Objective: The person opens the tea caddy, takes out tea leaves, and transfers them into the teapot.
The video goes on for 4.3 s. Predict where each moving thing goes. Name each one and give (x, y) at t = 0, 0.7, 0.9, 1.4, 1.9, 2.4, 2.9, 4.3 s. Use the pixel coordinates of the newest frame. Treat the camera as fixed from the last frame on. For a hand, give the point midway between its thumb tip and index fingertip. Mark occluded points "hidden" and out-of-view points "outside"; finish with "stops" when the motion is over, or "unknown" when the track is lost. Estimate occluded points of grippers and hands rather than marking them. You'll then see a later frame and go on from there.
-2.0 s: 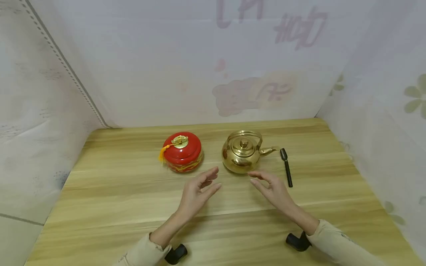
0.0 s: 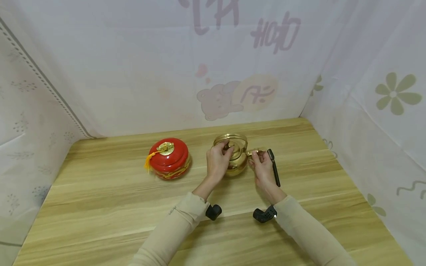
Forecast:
gold teapot lid: (232, 150) (234, 150) (234, 150) (232, 153) (229, 174) (224, 194) (223, 196) (223, 198)
left hand: (227, 144) (227, 143) (227, 143) (227, 146) (223, 169) (218, 189) (219, 193) (217, 193)

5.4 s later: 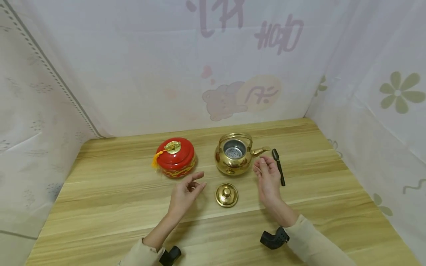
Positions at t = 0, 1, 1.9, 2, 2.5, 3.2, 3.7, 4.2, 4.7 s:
left hand: (199, 180) (164, 159) (163, 145) (163, 145) (166, 145) (167, 145) (168, 146) (167, 146) (164, 144)
right hand: (257, 158) (210, 156) (189, 154) (188, 154) (185, 153) stops

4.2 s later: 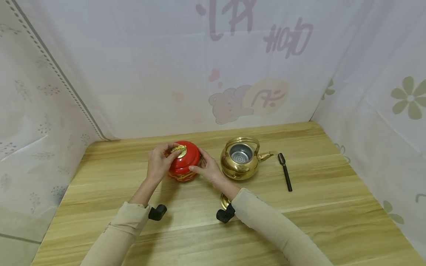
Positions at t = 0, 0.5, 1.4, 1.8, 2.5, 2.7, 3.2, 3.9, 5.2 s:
red caddy lid with yellow tassel: (182, 154) (179, 151) (161, 191) (166, 206) (170, 210) stops
left hand: (173, 149) (170, 147) (151, 188) (157, 204) (161, 208) (162, 209) (163, 210) (163, 211) (161, 161)
right hand: (188, 157) (188, 157) (188, 157) (188, 157) (188, 156) (188, 156) (188, 156) (189, 157) (255, 172)

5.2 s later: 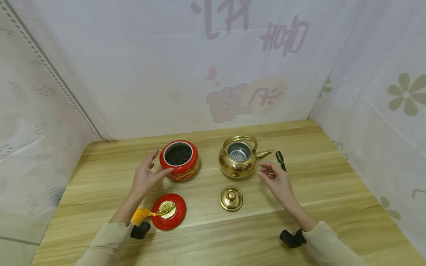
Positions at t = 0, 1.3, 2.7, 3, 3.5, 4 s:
dark-handled tea scoop: (282, 165) (284, 170) (301, 156) (303, 145) (278, 140) (227, 146)
right hand: (253, 170) (284, 183) (308, 160) (313, 152) (289, 147) (239, 148)

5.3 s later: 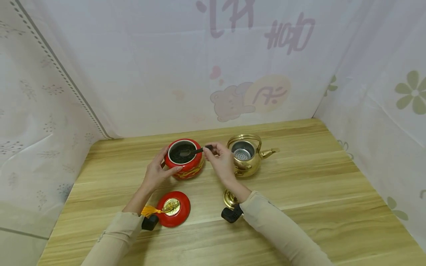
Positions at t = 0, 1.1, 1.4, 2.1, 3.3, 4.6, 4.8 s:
right hand: (198, 148) (187, 153) (187, 154) (183, 157) (191, 154) (204, 149) (205, 149)

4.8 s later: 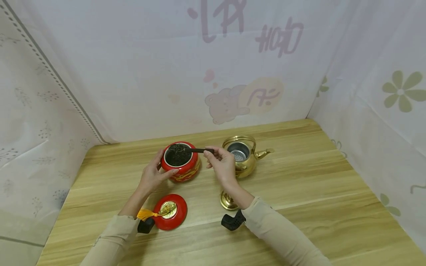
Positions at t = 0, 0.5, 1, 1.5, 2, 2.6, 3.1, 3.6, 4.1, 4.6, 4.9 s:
dark-handled tea scoop: (194, 150) (199, 147) (212, 148) (240, 152) (263, 155) (262, 152) (257, 150) (254, 148) (255, 149) (259, 153) (253, 153)
scoopful of dark tea leaves: (178, 149) (181, 144) (192, 144) (217, 146) (241, 149) (243, 148) (240, 148) (237, 151) stops
left hand: (164, 160) (161, 160) (172, 160) (197, 161) (214, 159) (223, 156) (224, 155) (223, 156) (223, 156) (222, 157) (212, 164)
right hand: (199, 150) (208, 148) (224, 150) (253, 155) (273, 157) (271, 153) (263, 149) (258, 145) (260, 146) (267, 152) (261, 152)

